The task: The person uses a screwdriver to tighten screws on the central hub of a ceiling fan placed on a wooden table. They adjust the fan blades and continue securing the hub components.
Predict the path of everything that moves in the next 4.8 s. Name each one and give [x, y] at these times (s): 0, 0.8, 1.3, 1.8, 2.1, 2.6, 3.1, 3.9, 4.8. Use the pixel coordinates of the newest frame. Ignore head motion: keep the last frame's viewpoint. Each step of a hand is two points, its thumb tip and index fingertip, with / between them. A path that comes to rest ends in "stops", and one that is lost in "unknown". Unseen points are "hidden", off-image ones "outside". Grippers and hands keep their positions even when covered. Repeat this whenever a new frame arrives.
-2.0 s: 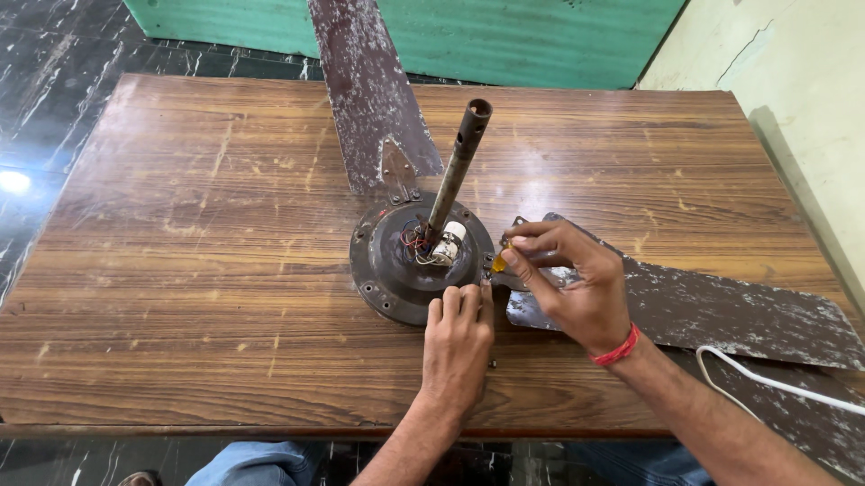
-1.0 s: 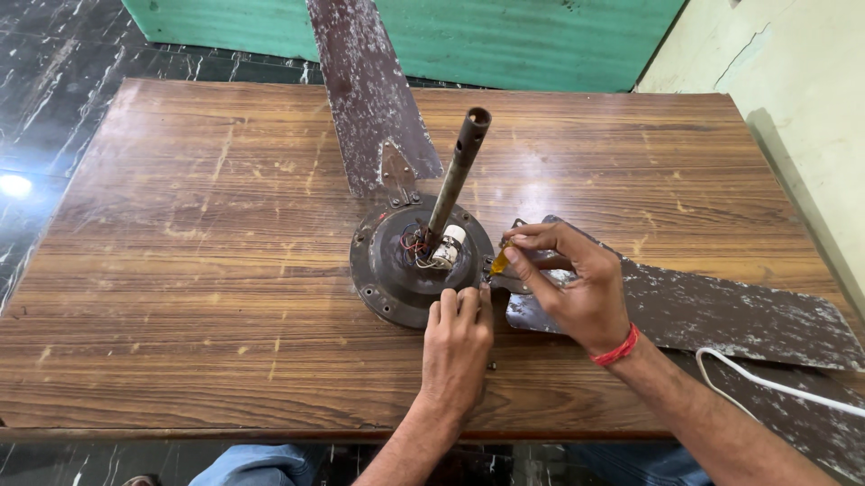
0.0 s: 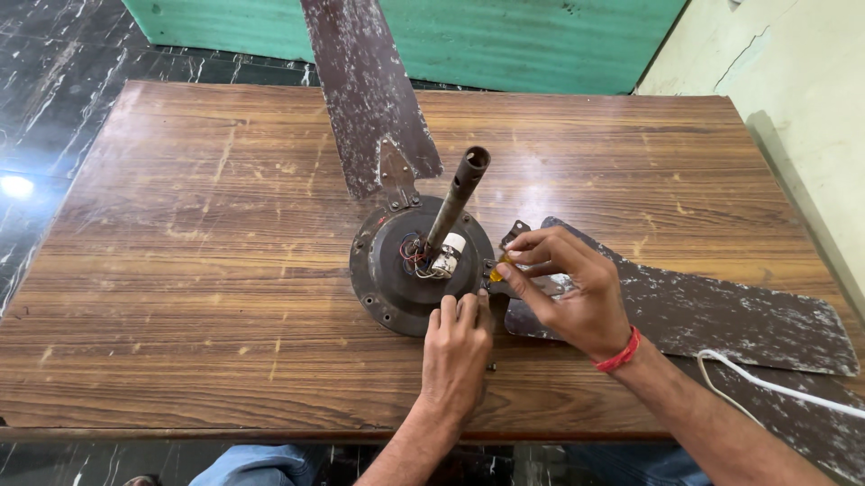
right hand: [504, 272]/[516, 266] [512, 270]/[513, 262] [509, 268]/[517, 259] [508, 266]/[514, 258] [511, 265]/[514, 252] stops

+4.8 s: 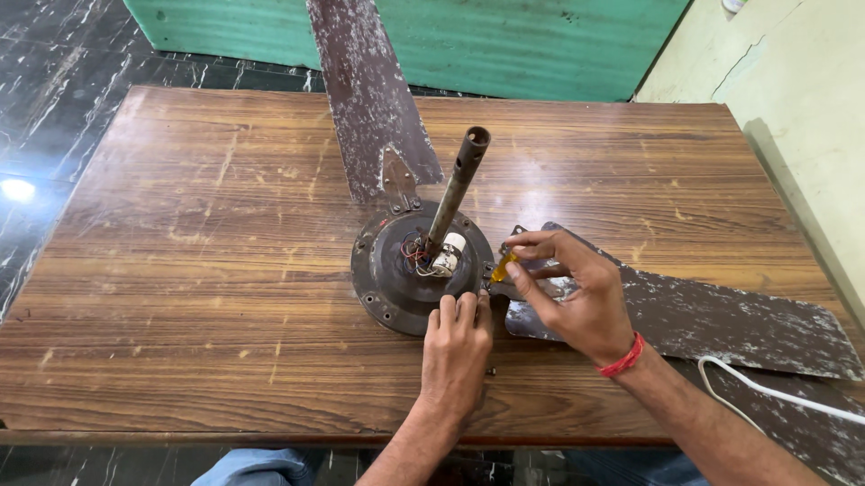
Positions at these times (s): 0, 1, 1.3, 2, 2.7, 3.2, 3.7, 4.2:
yellow-handled screwdriver: [501, 269] [500, 272] [502, 268] [501, 267] [508, 252] stops
left hand: [471, 334]/[476, 292] [466, 334]/[475, 289] [466, 333]/[475, 291] [465, 345]/[474, 293] [475, 330]/[478, 290] [461, 343]/[482, 291] [460, 349]/[480, 289] [460, 351]/[480, 290]
right hand: [512, 272]/[517, 253] [511, 270]/[516, 260] [513, 271]/[517, 259] [512, 273]/[515, 257] [513, 258]/[520, 230] [513, 258]/[521, 229] [510, 258]/[521, 233] [513, 258]/[521, 237]

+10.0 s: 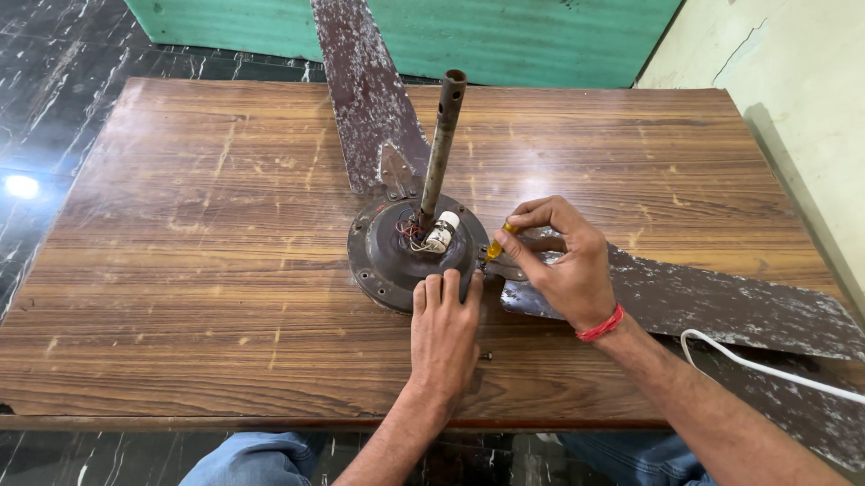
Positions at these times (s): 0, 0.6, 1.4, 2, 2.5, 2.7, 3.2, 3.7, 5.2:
left hand: [452, 331]/[471, 270] [452, 329]/[471, 271] [452, 330]/[471, 272] [456, 327]/[472, 272] [459, 317]/[469, 269] [471, 309]/[471, 274] [454, 290]/[406, 230] [459, 301]/[395, 234] [438, 278]/[401, 208]

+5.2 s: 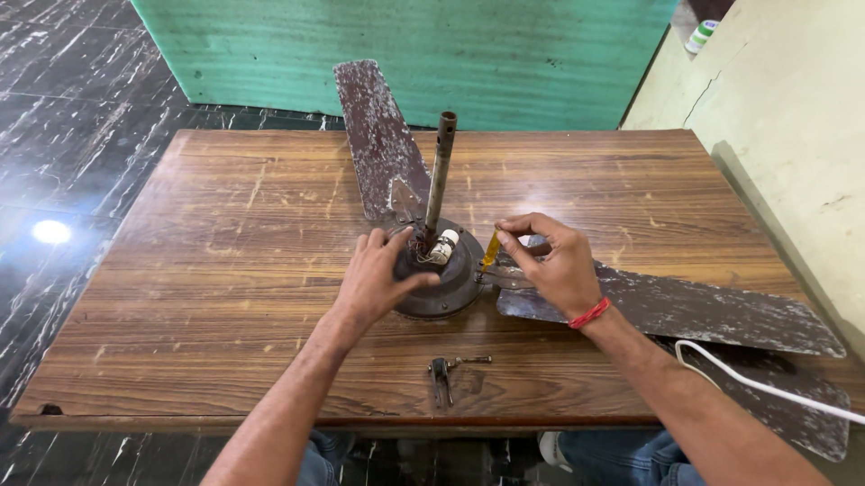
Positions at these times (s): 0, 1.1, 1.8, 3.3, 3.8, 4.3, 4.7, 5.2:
left hand: [439, 288]/[406, 229] [407, 258]/[409, 249] [411, 253]/[411, 244] [415, 260]/[416, 251] [416, 259]/[418, 248] stops

